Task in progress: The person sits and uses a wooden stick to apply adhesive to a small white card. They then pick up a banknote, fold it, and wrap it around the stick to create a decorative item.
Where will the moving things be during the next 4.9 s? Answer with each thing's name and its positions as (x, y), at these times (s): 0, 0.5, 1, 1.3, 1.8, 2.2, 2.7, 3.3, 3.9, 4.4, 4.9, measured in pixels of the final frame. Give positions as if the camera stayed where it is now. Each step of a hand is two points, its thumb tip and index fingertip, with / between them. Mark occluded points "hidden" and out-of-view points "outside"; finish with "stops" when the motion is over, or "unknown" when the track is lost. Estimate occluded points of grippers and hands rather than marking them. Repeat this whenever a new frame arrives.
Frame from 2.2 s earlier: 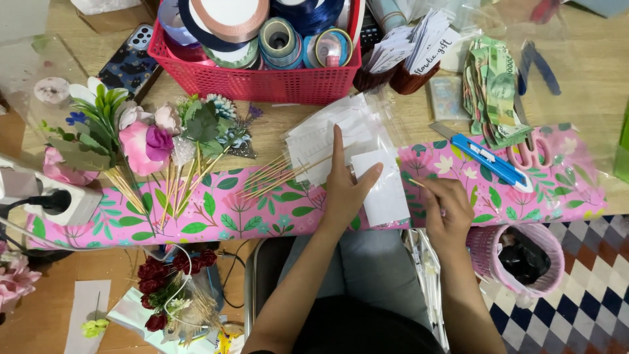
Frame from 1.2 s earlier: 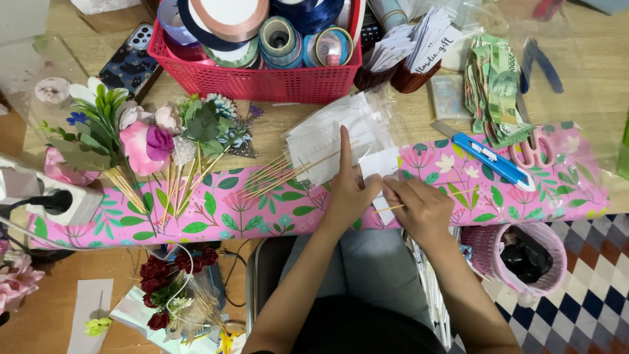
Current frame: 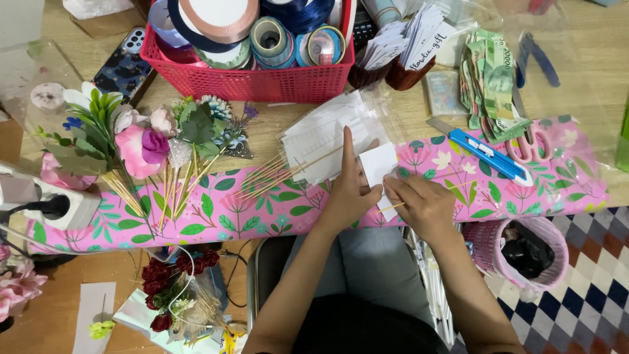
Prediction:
small white card: (382, 181) (382, 178) (385, 181) (389, 183) (393, 184) (416, 196) (407, 208) (410, 206) (417, 209) stops
wooden stick: (428, 197) (431, 198) (428, 197) (430, 191) (450, 186) (472, 214) (528, 244) (515, 287) (507, 283) (503, 257) (490, 251)
clear plastic sleeve: (382, 181) (382, 178) (385, 181) (389, 182) (392, 182) (415, 193) (406, 205) (409, 203) (416, 206) stops
left hand: (380, 191)/(343, 128) (373, 189)/(336, 140) (378, 190)/(349, 133) (379, 192)/(357, 135) (383, 199)/(354, 141) (405, 211)/(381, 160) (396, 218)/(400, 200) (403, 219)/(404, 223) (412, 224)/(401, 242) (411, 226)/(401, 243) (415, 228)/(419, 222)
right hand: (391, 182)/(388, 181) (397, 184)/(393, 181) (393, 181)/(391, 180) (392, 180)/(393, 179) (409, 171)/(418, 157) (440, 192)/(449, 179) outside/(581, 219) (486, 268)/(499, 258) (456, 245)/(454, 237) (460, 239)/(455, 232) (454, 234)/(446, 232)

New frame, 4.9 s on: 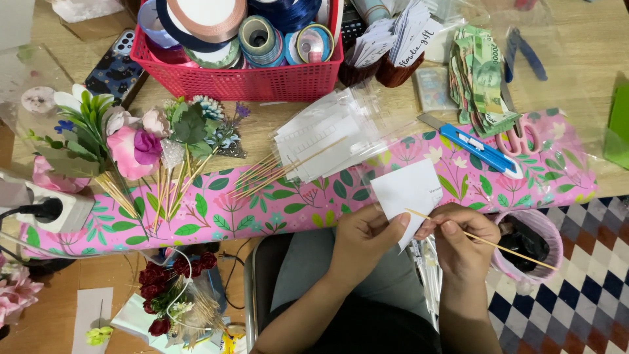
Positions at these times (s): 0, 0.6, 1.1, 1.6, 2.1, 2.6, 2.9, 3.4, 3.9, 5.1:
small white card: (407, 202) (402, 197) (401, 191) (400, 190) (407, 202) (412, 205) (406, 204) (381, 208) (380, 200) (380, 187)
wooden stick: (480, 239) (484, 243) (475, 239) (453, 245) (444, 235) (449, 228) (444, 219) (422, 212) (488, 199) (471, 186)
clear plastic sleeve: (406, 199) (401, 195) (400, 189) (399, 188) (405, 200) (410, 204) (404, 202) (380, 207) (377, 197) (377, 185)
left hand: (406, 218)/(410, 212) (394, 214)/(395, 225) (394, 216)/(396, 207) (391, 208)/(394, 208) (406, 211)/(391, 236) (404, 212)/(378, 236) (399, 210)/(378, 230) (375, 213)/(374, 199) (380, 206)/(376, 181) (378, 182)/(368, 156)
right hand: (445, 223)/(437, 222) (448, 220)/(439, 220) (440, 223)/(435, 218) (418, 210)/(423, 206) (416, 204)/(417, 203) (435, 190)/(435, 194) (433, 182)/(433, 186) (416, 175)/(413, 179) (486, 158)/(488, 163) (471, 169)/(472, 159)

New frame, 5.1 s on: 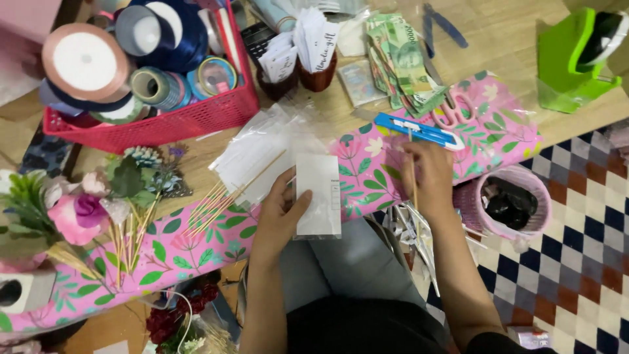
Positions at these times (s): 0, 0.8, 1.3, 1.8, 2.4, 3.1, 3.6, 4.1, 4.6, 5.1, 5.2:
small white card: (317, 195) (296, 219) (291, 241) (305, 231) (365, 165) (395, 125) (258, 178) (193, 169) (180, 178) (178, 169) (177, 169)
wooden stick: (413, 169) (323, 161) stops
clear plastic sleeve: (317, 192) (307, 214) (303, 234) (304, 230) (290, 210) (300, 204) hidden hidden hidden hidden hidden
pile of sleeved white cards on sticks: (260, 157) (260, 157) (260, 157) (260, 157) (260, 157) (260, 157) (260, 157) (271, 151) (282, 150) (291, 155) (291, 155)
left hand: (311, 192)/(302, 167) (289, 222)/(299, 190) (283, 238)/(302, 212) (287, 236)/(299, 201) (261, 225)/(265, 195) (292, 179)/(275, 145) (260, 182)/(227, 155) (198, 184)/(194, 170) (186, 180)/(189, 173) (211, 173)/(186, 161) (213, 173)/(184, 159)
right hand: (405, 155)/(403, 145) (381, 154)/(370, 149) (346, 219)/(336, 215) (339, 212)/(337, 205) (397, 150)/(398, 145) (425, 146)/(426, 138) (286, 193)/(268, 191) (241, 235)/(227, 195) (223, 189)/(206, 160) (242, 127)/(255, 104) (237, 118)/(258, 84)

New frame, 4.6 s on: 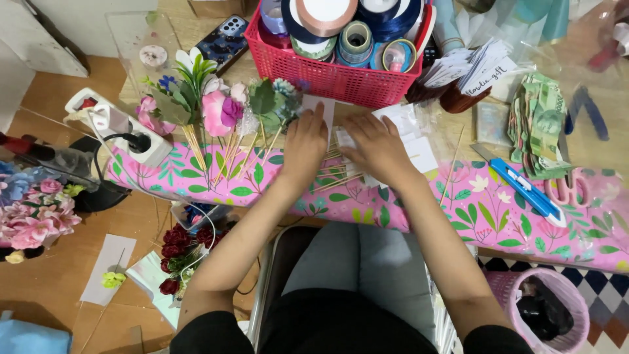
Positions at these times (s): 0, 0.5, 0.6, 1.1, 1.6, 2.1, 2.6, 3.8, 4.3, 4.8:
clear plastic sleeve: hidden hidden hidden hidden hidden hidden (415, 204) (413, 212) (394, 217) (398, 213)
green 20000 banknote: (545, 126) (545, 126) (545, 126) (545, 126) (546, 129) (552, 146) (556, 174) (550, 206) (506, 209) (473, 208)
left hand: (319, 127)/(323, 123) (330, 133)/(318, 113) (333, 134)/(318, 110) (362, 153)/(362, 135) (401, 179)/(398, 148) (403, 183)/(401, 162) (399, 202)/(413, 200) (430, 204)/(430, 194) (410, 214)/(414, 203) (395, 214)/(396, 206)
right hand: (341, 151)/(341, 120) (391, 107)/(410, 94) (386, 98)/(415, 79) (509, 138)/(518, 124) (528, 158)/(549, 140) (569, 161)/(563, 150) (594, 202)/(563, 198) (571, 226)/(571, 231) (535, 218)/(539, 216) (497, 214)/(495, 218)

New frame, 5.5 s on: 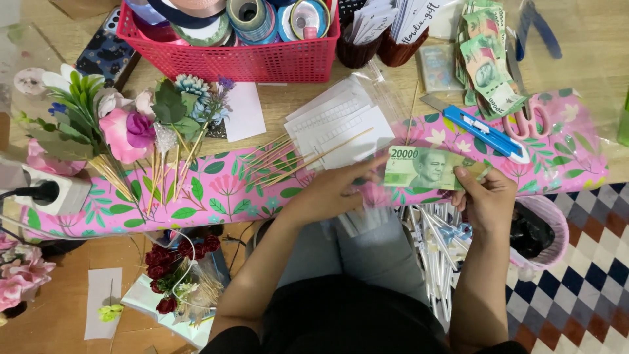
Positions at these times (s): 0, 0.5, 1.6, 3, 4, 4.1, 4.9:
clear plastic sleeve: (362, 205) (359, 188) (349, 203) (356, 203) (377, 195) (378, 195) (349, 188)
green 20000 banknote: (434, 169) (455, 160) (434, 174) (419, 187) (423, 188) (418, 196) (416, 173)
left hand: (360, 201)/(389, 156) (369, 192)/(363, 162) (370, 185)/(373, 171) (373, 188)/(369, 192) (399, 195)/(398, 180) (398, 194)/(402, 185) (368, 171)/(373, 156)
right hand: (460, 170)/(462, 168) (480, 169)/(493, 169) (464, 180)/(464, 170) (445, 184)/(445, 172) (440, 183)/(439, 182) (434, 192)/(434, 195) (426, 166)/(438, 155)

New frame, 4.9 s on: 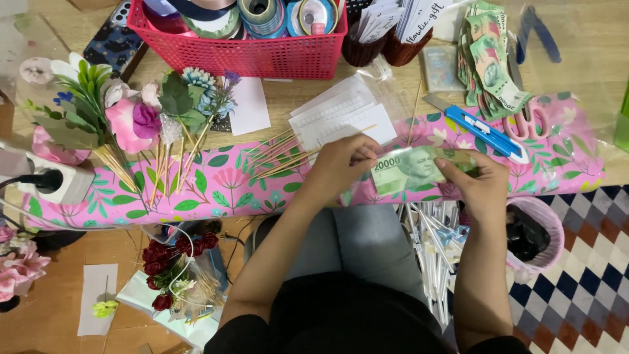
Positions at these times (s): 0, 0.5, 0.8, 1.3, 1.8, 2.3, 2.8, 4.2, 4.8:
clear plastic sleeve: (356, 182) (374, 162) (379, 162) (372, 165) stops
green 20000 banknote: (421, 169) (435, 154) (494, 160) (491, 183) (480, 135) (424, 163) (424, 170) stops
left hand: (374, 165)/(379, 151) (372, 153)/(373, 148) (388, 141)/(390, 126) (440, 169)/(429, 173) (433, 170)/(419, 173) (395, 214)/(396, 225) (404, 206)/(403, 208) (398, 209)/(389, 224) (393, 204)/(396, 227)
right hand: (431, 163)/(443, 152) (448, 151)/(458, 144) (519, 159)/(527, 157) (516, 176)/(532, 176) (447, 184)/(452, 193) (425, 201)/(425, 215) (425, 206)/(423, 218) (427, 220)/(424, 233) (427, 216)/(422, 230)

